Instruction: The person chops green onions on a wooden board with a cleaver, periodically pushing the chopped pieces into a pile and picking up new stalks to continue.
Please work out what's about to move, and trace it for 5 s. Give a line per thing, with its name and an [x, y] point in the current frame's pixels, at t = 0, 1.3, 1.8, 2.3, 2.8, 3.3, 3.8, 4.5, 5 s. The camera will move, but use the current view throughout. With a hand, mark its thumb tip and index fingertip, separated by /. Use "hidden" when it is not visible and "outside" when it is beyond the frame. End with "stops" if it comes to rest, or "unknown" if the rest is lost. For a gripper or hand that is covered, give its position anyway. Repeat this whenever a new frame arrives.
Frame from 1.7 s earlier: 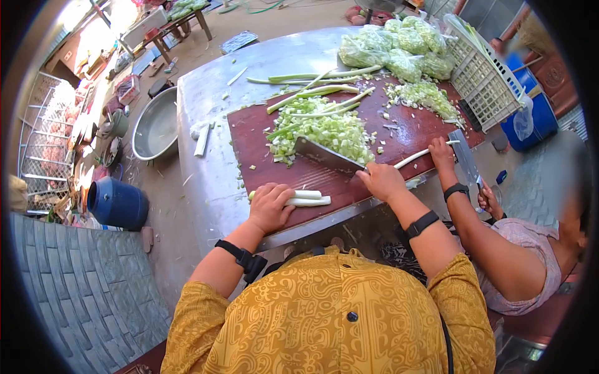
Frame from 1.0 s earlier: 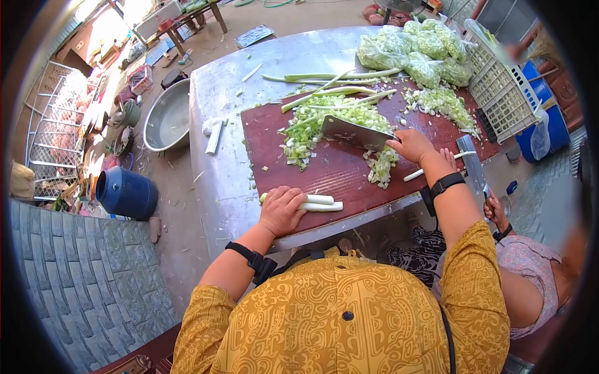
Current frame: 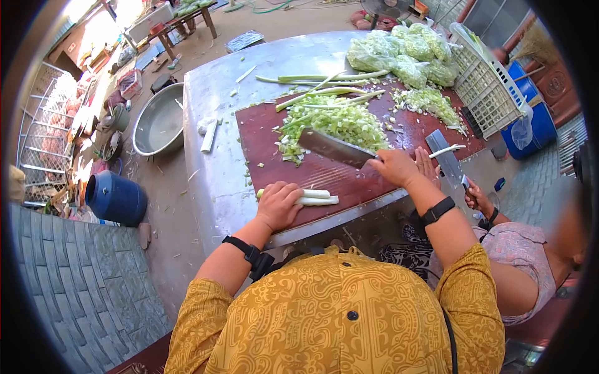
metal cleaver: [335, 149] [343, 164] [342, 161] [342, 176] [343, 174] [344, 172] [350, 181] [334, 172] [339, 176]
bunch of white green onion stalks: [304, 197] [307, 191] [308, 191] [305, 191] [314, 188] stops
left hand: [300, 206]/[302, 193] [306, 201]/[299, 183] [308, 198]/[302, 177] [297, 206]/[291, 188] [313, 201]/[309, 181] [315, 198]/[313, 178] [314, 198]/[312, 181] stops
right hand: [368, 162]/[379, 162] [368, 193]/[376, 190] [370, 194]/[377, 191] [365, 211]/[374, 208] [365, 207]/[375, 206] [367, 204]/[373, 200] [376, 214]/[383, 209] [361, 202]/[372, 199] [367, 207]/[378, 203]

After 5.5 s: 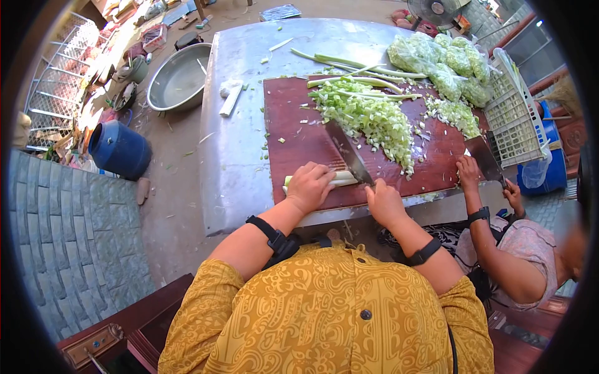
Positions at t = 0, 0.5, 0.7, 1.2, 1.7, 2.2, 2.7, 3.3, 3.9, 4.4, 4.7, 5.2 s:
metal cleaver: [347, 151] [361, 176] [359, 175] [361, 154] [361, 158] [366, 185] [360, 184] [347, 165] [357, 179] [363, 161] [369, 159] [373, 159]
left hand: [332, 186]/[334, 175] [332, 186]/[334, 175] [333, 184]/[335, 173] [333, 188]/[335, 177] [333, 186]/[334, 175] [333, 187]/[332, 178] [334, 187]/[333, 179] [333, 192]/[335, 179] [334, 193]/[335, 180] [327, 185]/[328, 172] [340, 184]/[346, 167] [336, 183]/[342, 171]
right hand: [367, 189]/[377, 190] [385, 214]/[396, 213] [384, 210]/[395, 210] [373, 191]/[381, 194] [380, 197]/[389, 198] [388, 225]/[398, 225] [381, 219]/[392, 219] [368, 201]/[379, 201] [381, 214]/[390, 214] [383, 195]/[393, 195] [387, 196]/[395, 195] [389, 194]/[395, 197]

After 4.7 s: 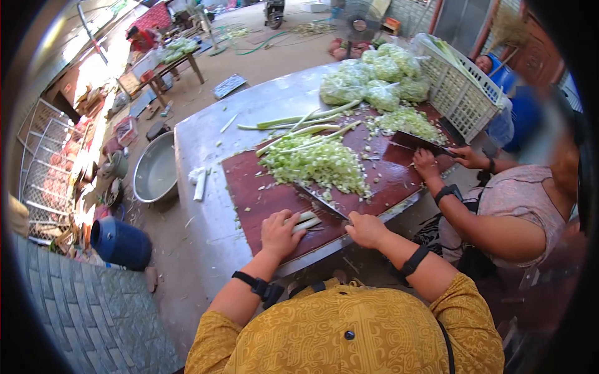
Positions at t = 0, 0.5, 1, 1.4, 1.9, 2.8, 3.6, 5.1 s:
metal cleaver: [319, 201] [323, 200] [325, 214] [325, 223] [309, 205] [317, 216] [309, 198] [307, 190]
bunch of white green onion stalks: [299, 223] [300, 224] [296, 223] [295, 224] [294, 223] [287, 226] stops
left hand: [301, 230]/[300, 215] [298, 231]/[299, 219] [293, 228]/[291, 221] [292, 228]/[291, 223] [293, 228]/[291, 221] [285, 233]/[284, 223] stops
right hand: [346, 226]/[355, 222] [347, 224]/[356, 223] [355, 240]/[366, 240] [353, 248]/[366, 249] [334, 232]/[346, 231] [345, 246]/[356, 245] [329, 229]/[340, 230] [325, 220]/[335, 222]

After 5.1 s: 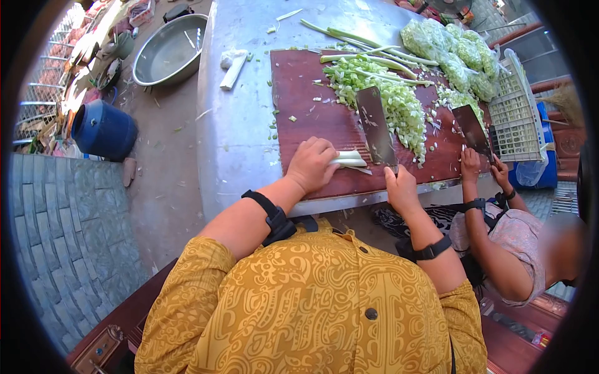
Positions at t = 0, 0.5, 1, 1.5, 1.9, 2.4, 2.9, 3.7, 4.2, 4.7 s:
metal cleaver: [376, 126] [356, 142] [366, 142] [349, 135] [379, 129] [397, 126] [375, 162] [361, 158] [362, 143] [346, 143]
right hand: [385, 169]/[390, 175] [377, 184]/[389, 186] [386, 187]/[396, 191] [369, 178]/[380, 180] [393, 175]/[397, 180] [407, 174]/[411, 179] [395, 207]/[404, 212] [383, 199]/[394, 201] [384, 190]/[394, 193] [368, 186]/[380, 187]

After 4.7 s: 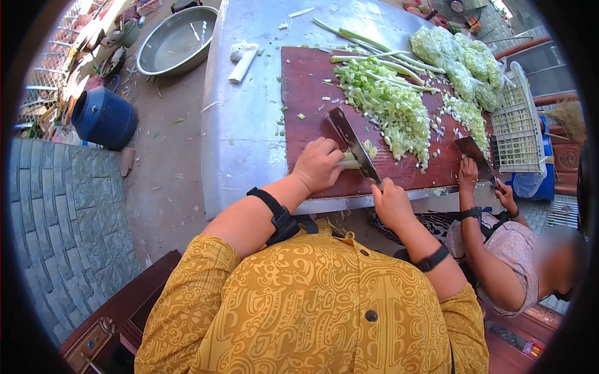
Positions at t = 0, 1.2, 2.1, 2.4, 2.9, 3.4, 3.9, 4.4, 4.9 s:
metal cleaver: [353, 144] [366, 129] [373, 156] [372, 162] [377, 163] [372, 161] [358, 131] [367, 155] [353, 129]
left hand: [341, 166]/[341, 159] [339, 168]/[339, 161] [336, 164]/[338, 146] [338, 164]/[341, 146] [330, 168]/[332, 147] [331, 164]/[335, 148] [332, 166]/[338, 151] stops
right hand: [373, 188]/[384, 190] [376, 173]/[382, 177] [390, 202]/[399, 204] [389, 208]/[399, 210] [395, 211]/[404, 214] [391, 208]/[402, 211] [373, 175]/[383, 180] [388, 203]/[398, 205] [368, 173]/[378, 179]

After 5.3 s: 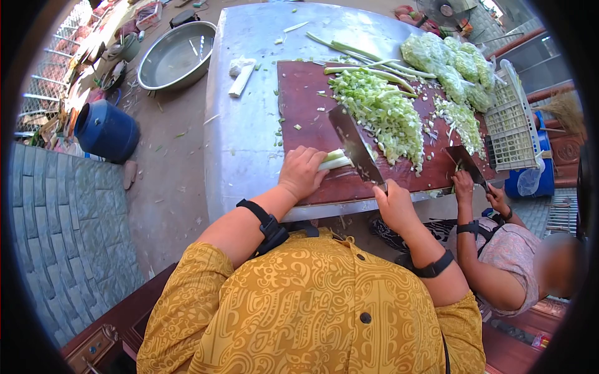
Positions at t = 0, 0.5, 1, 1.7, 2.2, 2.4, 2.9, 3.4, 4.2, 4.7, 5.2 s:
metal cleaver: [355, 144] [336, 139] [353, 135] [339, 133] [348, 152] [346, 158] [337, 136] [377, 137] [367, 157] [366, 164] [366, 166]
left hand: [325, 172]/[326, 156] [325, 172]/[327, 157] [325, 169]/[324, 154] [324, 172]/[325, 158] [324, 169]/[322, 154] [324, 169]/[322, 154] [324, 173]/[324, 161] [333, 166]/[331, 154] [327, 169]/[330, 146] [332, 169]/[338, 153] [333, 165]/[336, 153]
right hand: [375, 189]/[384, 192] [356, 177]/[368, 179] [371, 180]/[381, 183] [356, 173]/[365, 176] [371, 196]/[383, 199] [370, 198]/[383, 200] [356, 174]/[367, 178] [389, 181]/[394, 185] [383, 200]/[393, 206] [385, 206]/[394, 210] [386, 208]/[397, 212]

